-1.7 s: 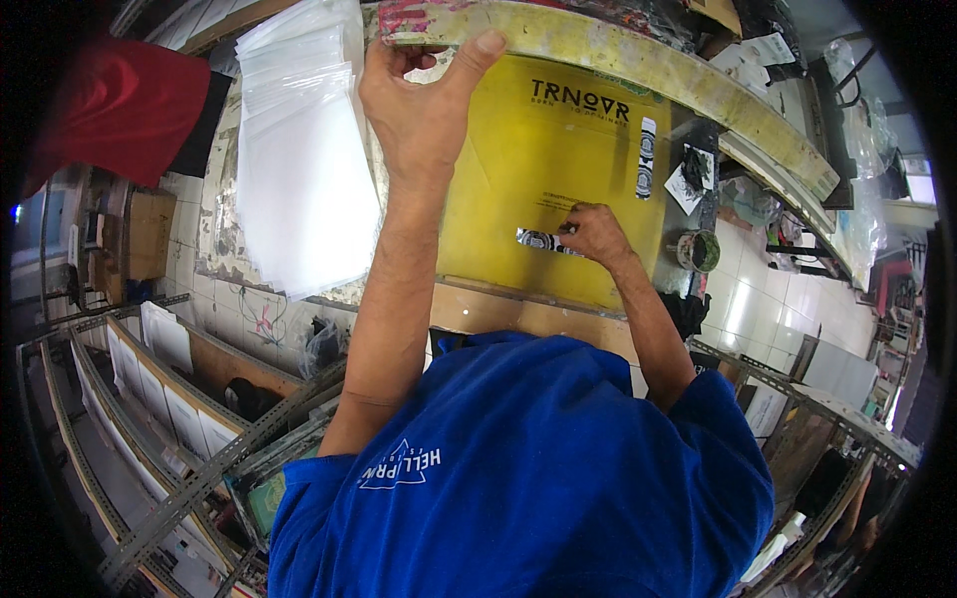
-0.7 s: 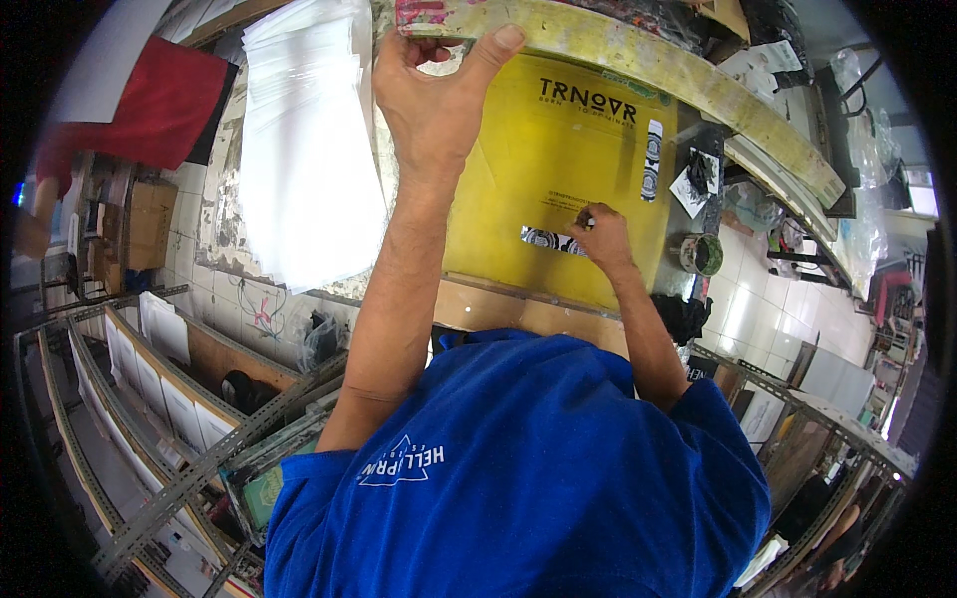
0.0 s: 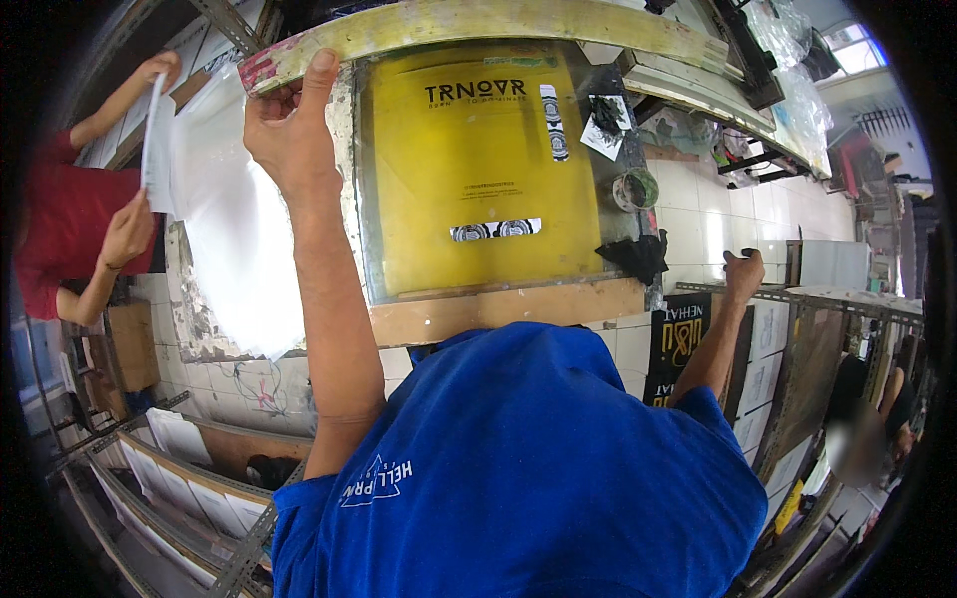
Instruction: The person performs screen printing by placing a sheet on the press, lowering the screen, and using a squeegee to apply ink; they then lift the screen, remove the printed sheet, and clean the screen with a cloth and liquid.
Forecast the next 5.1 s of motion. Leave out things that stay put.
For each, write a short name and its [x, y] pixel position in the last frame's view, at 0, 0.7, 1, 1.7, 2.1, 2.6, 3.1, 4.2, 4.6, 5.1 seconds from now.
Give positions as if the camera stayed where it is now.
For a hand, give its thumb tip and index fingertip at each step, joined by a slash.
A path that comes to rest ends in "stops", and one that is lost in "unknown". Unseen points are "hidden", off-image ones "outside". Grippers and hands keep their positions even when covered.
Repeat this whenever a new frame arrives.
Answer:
wooden screen printing frame: [486, 21] [438, 6] [467, 9] outside outside outside outside outside [429, 17] [455, 23]
left hand: [327, 55]/[294, 61] [284, 56]/[271, 71] [284, 33]/[273, 54] outside outside outside outside [279, 49]/[270, 61] [326, 44]/[285, 46] [339, 51]/[289, 56]
right hand: [736, 251]/[738, 251] [650, 310]/[669, 315] [548, 338]/[561, 324] [488, 289]/[492, 284] [491, 272]/[501, 259] [493, 266]/[504, 250] [496, 265]/[506, 259] [509, 332]/[513, 327] [497, 234]/[497, 208] [494, 239]/[501, 214]

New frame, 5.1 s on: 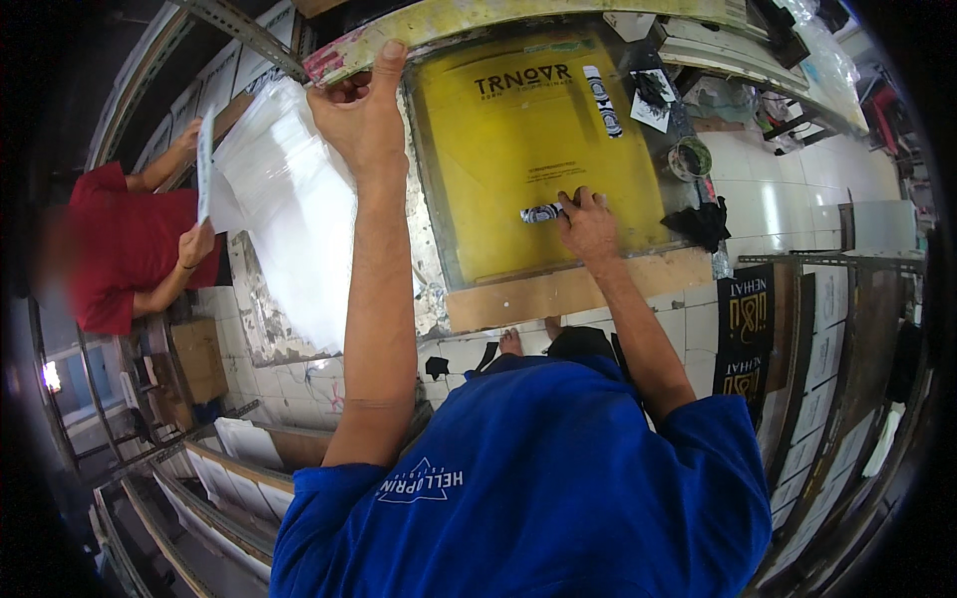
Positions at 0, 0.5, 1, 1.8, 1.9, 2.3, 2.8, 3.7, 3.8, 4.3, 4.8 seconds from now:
wooden screen printing frame: [501, 12] [511, 7] [512, 6] [516, 7] [515, 8] [520, 8] [514, 11] [526, 9] [516, 8] [508, 5] [506, 4]
right hand: [563, 219]/[567, 194] [559, 226]/[564, 191] [552, 218]/[558, 189] [543, 223]/[556, 190] [542, 225]/[555, 192] [539, 228]/[555, 192] [543, 230]/[561, 192] [528, 141]/[535, 107] [524, 137]/[528, 105] [525, 137]/[530, 113] [536, 124]/[525, 102]

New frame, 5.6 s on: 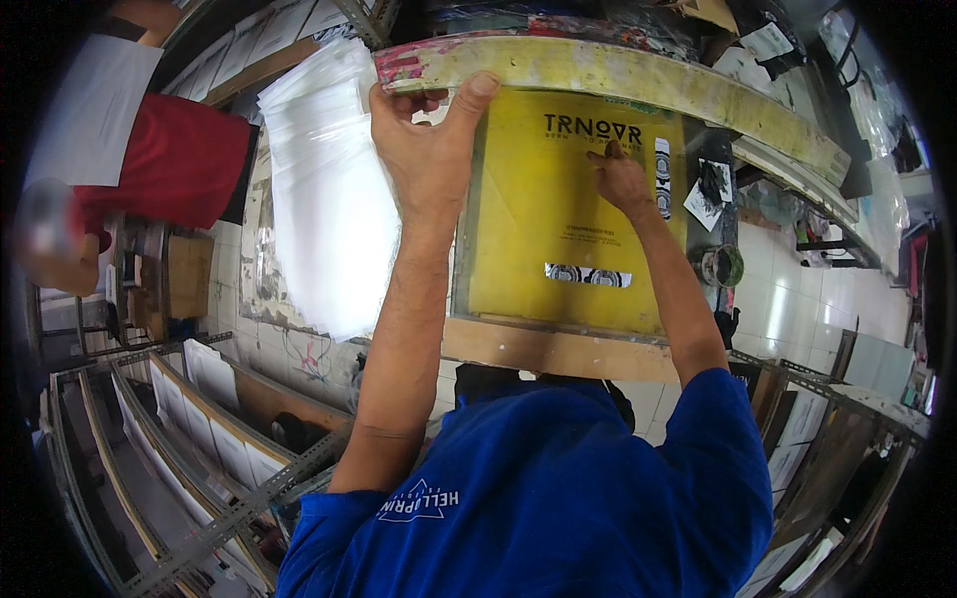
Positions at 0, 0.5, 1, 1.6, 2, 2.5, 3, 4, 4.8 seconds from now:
wooden screen printing frame: [613, 69] [618, 65] [647, 79] [638, 90] [631, 88] [629, 92] [634, 92] [622, 81] [583, 75]
black cloth: [727, 324] [727, 324] [727, 324] [806, 219] [758, 47] [792, 80] [825, 191] [809, 102] hidden
translucent plastic squeeze bottle: [740, 69] [740, 69] [740, 69] [740, 69] [740, 69] [761, 88] [797, 131] [778, 79] [715, 40]
left hand: [494, 79]/[428, 72] [487, 75]/[424, 67] [451, 71]/[419, 63] [425, 93]/[397, 81] [430, 112]/[378, 100] [426, 114]/[373, 101] [429, 101]/[378, 92] [441, 78]/[396, 74] [472, 84]/[418, 70]
right hand: [601, 174]/[588, 154] [598, 181]/[586, 159] [661, 226]/[669, 215] [788, 228]/[805, 220] [741, 59]/[744, 41] [773, 91]/[788, 83] [818, 182]/[818, 182] [791, 110]/[798, 104] [623, 138]/[622, 117]

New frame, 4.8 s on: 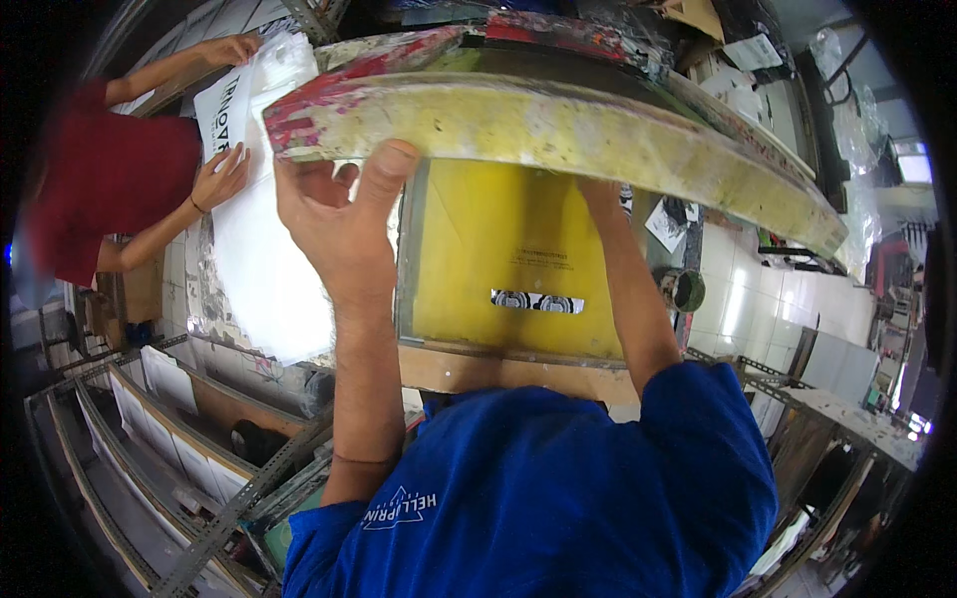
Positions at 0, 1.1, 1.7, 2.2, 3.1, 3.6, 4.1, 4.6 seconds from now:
wooden screen printing frame: [546, 112] [471, 111] [419, 109] [418, 113] [491, 105] [504, 98] [506, 94] [489, 86]
black cloth: hidden [573, 145] hidden hidden [459, 157] [500, 169] [590, 141] [580, 131]
left hand: [393, 134]/[335, 103] [448, 146]/[349, 108] [450, 101]/[344, 74] [451, 114]/[345, 97] [434, 137]/[345, 103] [426, 126]/[349, 89] [433, 122]/[344, 91] [430, 113]/[343, 87]
right hand: [587, 148]/[587, 126] [580, 132]/[579, 112] [566, 122]/[563, 105] [557, 137]/[554, 118] [491, 126]/[486, 107] [523, 149]/[515, 135] [546, 125]/[549, 96] [544, 108]/[549, 80]

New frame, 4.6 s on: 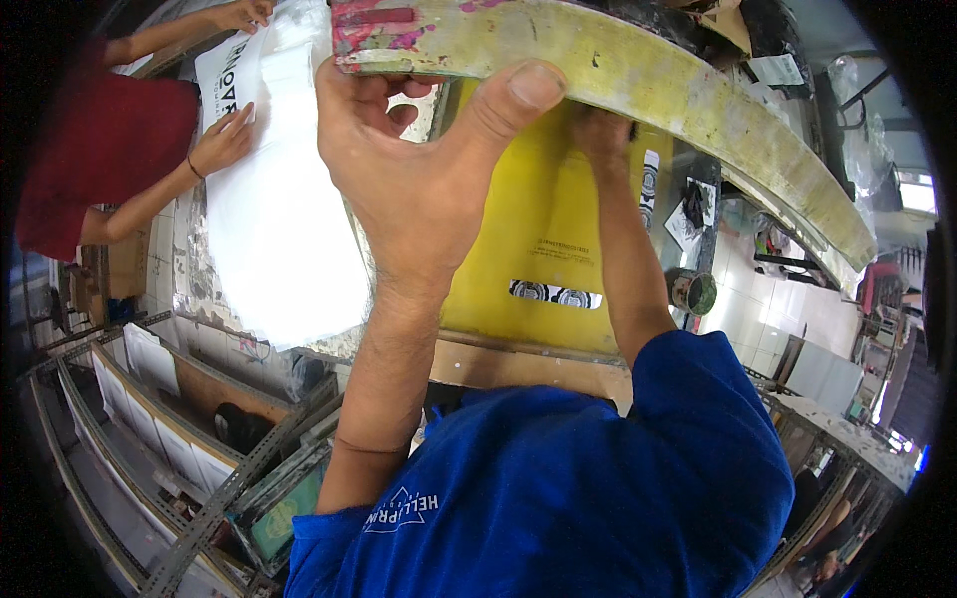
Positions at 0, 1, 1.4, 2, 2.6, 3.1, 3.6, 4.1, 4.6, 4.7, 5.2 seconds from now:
wooden screen printing frame: [613, 67] [634, 73] [614, 64] [659, 74] [684, 96] [702, 132] [728, 153] [716, 181] [727, 178] [734, 180] [746, 184]
black cloth: [610, 126] [542, 128] [616, 147] [649, 132] [581, 246] [568, 226] [538, 217] [531, 238] [587, 239] [585, 224] [627, 225]
left hand: [551, 78]/[421, 31] [518, 59]/[421, 22] [554, 83]/[419, 34] [519, 56]/[426, 12] [560, 53]/[443, 4] [537, 42]/[433, 15] [552, 48]/[444, 19] [546, 64]/[440, 40] [536, 66]/[436, 25] stops
right hand: [572, 97]/[581, 70] [475, 121]/[490, 84] [576, 134]/[600, 109] [609, 107]/[618, 86] [600, 260]/[604, 243] [586, 249]/[589, 238] [554, 241]/[557, 230] [567, 249]/[571, 239] [598, 258]/[603, 249] [586, 252]/[593, 243] [641, 251]/[648, 239]

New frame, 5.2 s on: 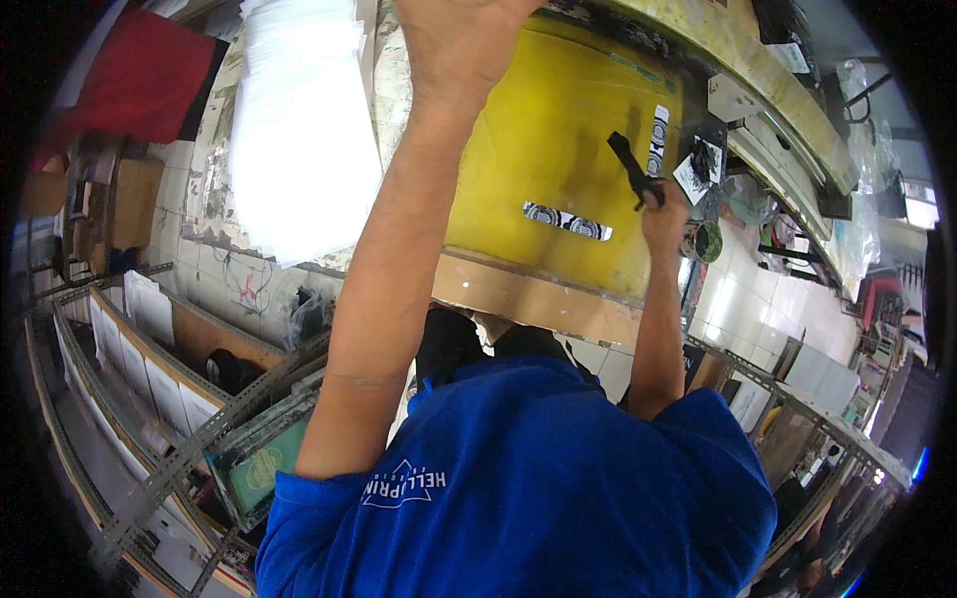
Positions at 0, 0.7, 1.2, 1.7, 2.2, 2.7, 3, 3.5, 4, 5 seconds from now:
wooden screen printing frame: [725, 57] [700, 32] [690, 19] [724, 32] [644, 85] [584, 125] stops
black cloth: [636, 172] [545, 156] [513, 165] [612, 165] [668, 302] stops
translucent plastic squeeze bottle: hidden hidden hidden hidden [746, 86] [746, 86] [746, 86] [746, 86] [746, 86] [697, 116]
small ink-soaked rag wad: [701, 160] [701, 160] [701, 160] [701, 160] [701, 160] [701, 160] [701, 160] [701, 157] [748, 120] [594, 115]
left hand: outside outside outside outside [456, 62]/[423, 37] [452, 200]/[418, 166] [456, 210]/[425, 172] [468, 223]/[428, 181] [474, 227]/[427, 184] [480, 230]/[432, 186]
right hand: [649, 197]/[656, 186] [548, 180]/[541, 145] [520, 189]/[509, 150] [608, 193]/[614, 155] [644, 316]/[663, 293] [680, 301]/[682, 289] [703, 205]/[716, 208] [696, 170]/[704, 152] [722, 110]/[751, 115] [689, 125]/[672, 96]

